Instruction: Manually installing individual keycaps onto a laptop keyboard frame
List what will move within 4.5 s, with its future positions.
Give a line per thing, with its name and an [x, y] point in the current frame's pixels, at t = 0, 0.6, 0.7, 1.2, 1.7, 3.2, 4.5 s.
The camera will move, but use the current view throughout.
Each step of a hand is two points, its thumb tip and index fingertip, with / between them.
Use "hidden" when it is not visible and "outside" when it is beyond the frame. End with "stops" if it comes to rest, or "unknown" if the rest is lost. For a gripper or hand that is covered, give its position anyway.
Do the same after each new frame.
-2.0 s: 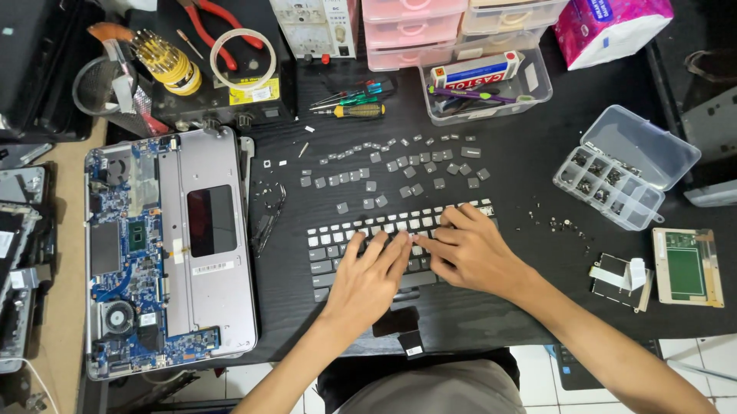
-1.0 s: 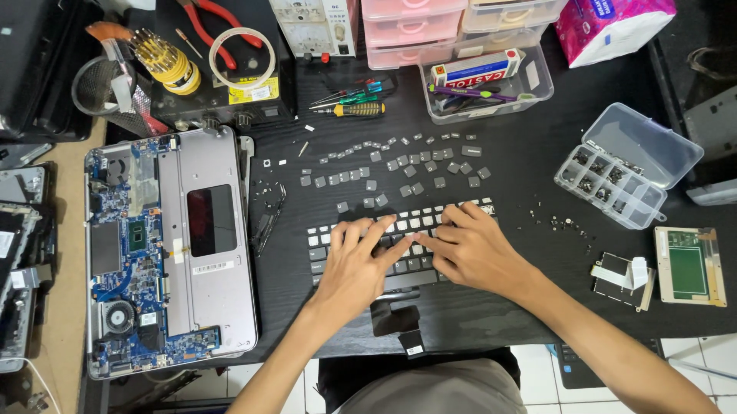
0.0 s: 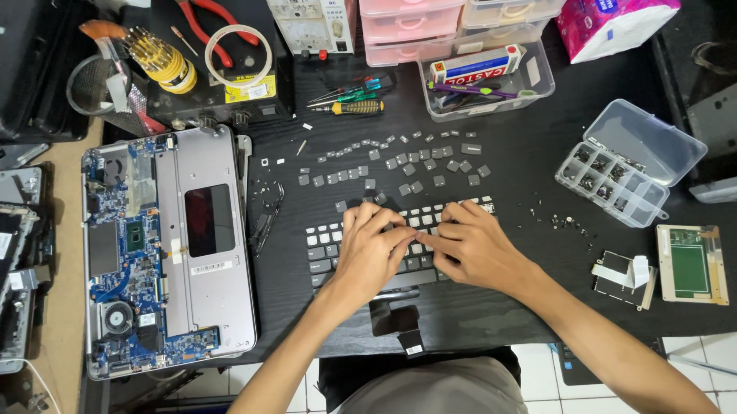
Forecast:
left hand: [410, 237]/[411, 239] [408, 239]/[407, 239] [409, 239]/[407, 241] [401, 254]/[409, 245] [403, 255]/[409, 247] [384, 259]/[411, 238] [410, 229]/[408, 209]
right hand: [434, 242]/[423, 243] [434, 243]/[422, 242] [435, 243]/[422, 242] [434, 243]/[421, 242] [433, 243]/[420, 242] [426, 259]/[416, 244] [413, 267]/[410, 242]

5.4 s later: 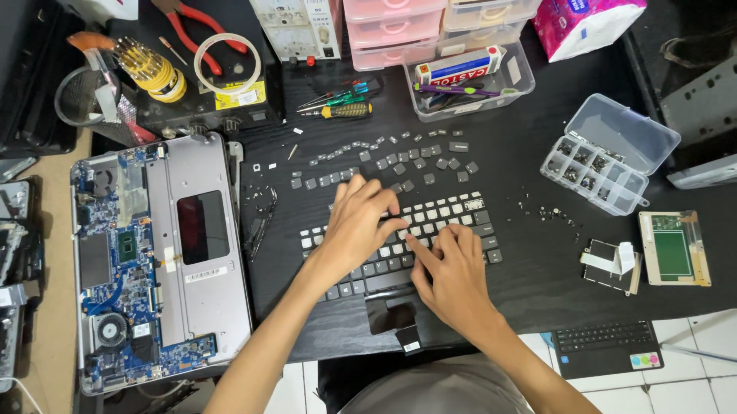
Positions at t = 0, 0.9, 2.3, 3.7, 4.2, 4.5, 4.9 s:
left hand: [405, 226]/[392, 215] [401, 238]/[403, 238] [401, 239]/[400, 236] [387, 251]/[402, 244] [382, 253]/[402, 244] [383, 255]/[401, 242] [348, 192]/[354, 174]
right hand: [420, 258]/[408, 241] [426, 249]/[413, 238] [429, 250]/[411, 240] [434, 237]/[418, 240] [432, 238]/[418, 242] [438, 236]/[421, 240] [478, 211]/[458, 200]

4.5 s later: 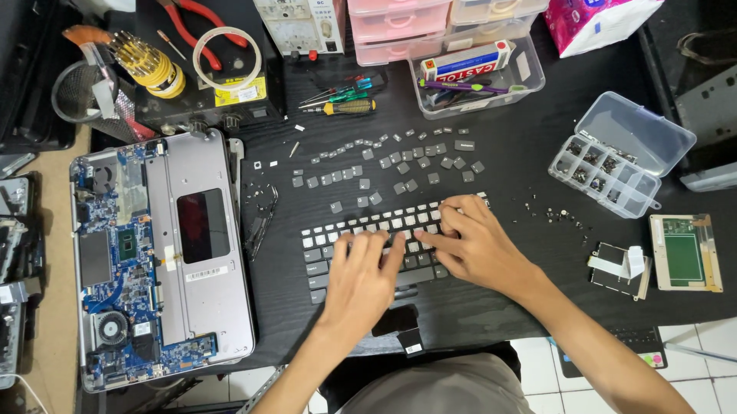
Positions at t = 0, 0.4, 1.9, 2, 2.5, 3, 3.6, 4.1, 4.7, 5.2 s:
small gray keycap: hidden hidden [377, 185] [373, 184] [380, 188] [391, 186] [383, 182] [387, 186] [392, 191] [392, 191]
left hand: [383, 257]/[402, 244] [349, 192]/[355, 174] [366, 189]/[374, 180] [364, 189]/[374, 170] [373, 191]/[385, 179] [387, 196]/[391, 185] [378, 189]/[380, 179] [375, 177]/[376, 176] [366, 173]/[377, 172] [362, 180]/[365, 179]
right hand: [441, 237]/[423, 241] [482, 212]/[461, 202] [422, 153]/[412, 140] [414, 171]/[408, 166] [412, 189]/[417, 187] [406, 181]/[411, 186] [408, 180]/[412, 184] [406, 180]/[409, 181] [420, 164]/[410, 170] [406, 186]/[410, 191]

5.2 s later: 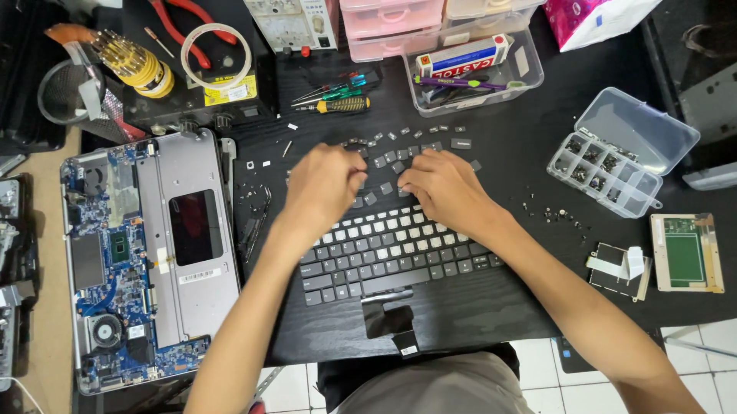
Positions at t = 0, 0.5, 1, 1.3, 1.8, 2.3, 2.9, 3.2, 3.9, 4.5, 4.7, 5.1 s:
small gray keycap: [434, 178] [434, 178] [434, 178] [434, 178] [434, 178] [434, 178] [430, 182] [428, 184] [421, 186] stops
left hand: [359, 179]/[362, 178] [386, 197]/[384, 190] [371, 206]/[369, 198] [369, 205]/[371, 195] [391, 201]/[389, 190] [419, 186]/[421, 177] [421, 192]/[428, 187] [430, 192]/[422, 183] [415, 182]/[413, 174] [403, 180]/[413, 171] [408, 186]/[423, 171] [406, 189]/[421, 179]
right hand: [404, 185]/[408, 190] [408, 178]/[406, 179] [442, 179]/[444, 171] [446, 180]/[451, 169] [442, 186]/[443, 177] [469, 169]/[466, 157] [464, 172]/[461, 160] [456, 168]/[452, 158] [444, 180]/[445, 171] [444, 165]/[443, 161] stops

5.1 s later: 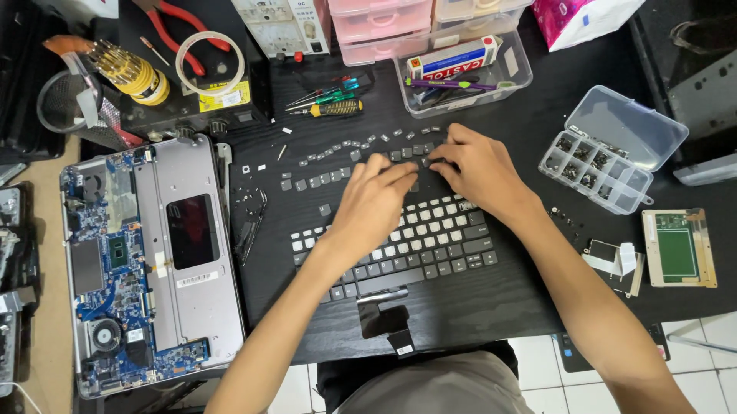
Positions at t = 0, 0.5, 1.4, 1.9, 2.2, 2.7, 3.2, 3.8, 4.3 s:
left hand: [398, 190]/[413, 180] [393, 177]/[393, 174] [401, 179]/[400, 172] [404, 173]/[410, 174] [411, 177]/[406, 169] [395, 174]/[394, 166] [391, 177]/[390, 168] [388, 172]/[386, 163] [326, 190]/[324, 186]
right hand: [437, 169]/[436, 163] [436, 168]/[434, 163] [436, 170]/[436, 164] [438, 170]/[437, 165] [436, 168]/[436, 165] [434, 168]/[433, 163] [434, 168]/[435, 164] [432, 165]/[433, 158] [384, 175]/[382, 176]

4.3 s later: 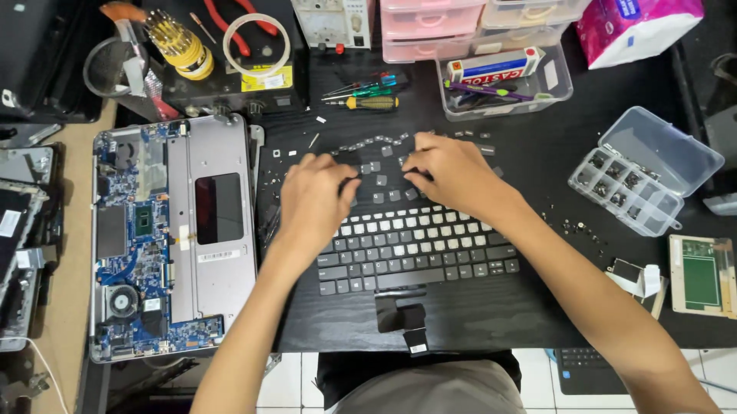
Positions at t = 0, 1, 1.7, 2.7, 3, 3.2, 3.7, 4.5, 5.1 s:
left hand: [355, 185]/[353, 181] [389, 167]/[388, 162] [397, 161]/[398, 157] [388, 161]/[391, 154] [406, 157]/[411, 150] [430, 157]/[437, 149] [443, 162]/[447, 156] [454, 160]/[453, 149] [465, 155]/[468, 154]
right hand: [413, 176]/[411, 176] [439, 169]/[439, 162] [433, 159]/[436, 158] [453, 157]/[453, 155] [451, 160]/[453, 155] [467, 164]/[465, 156] [467, 164]/[462, 156] [492, 159]/[485, 144] [493, 158]/[486, 149]

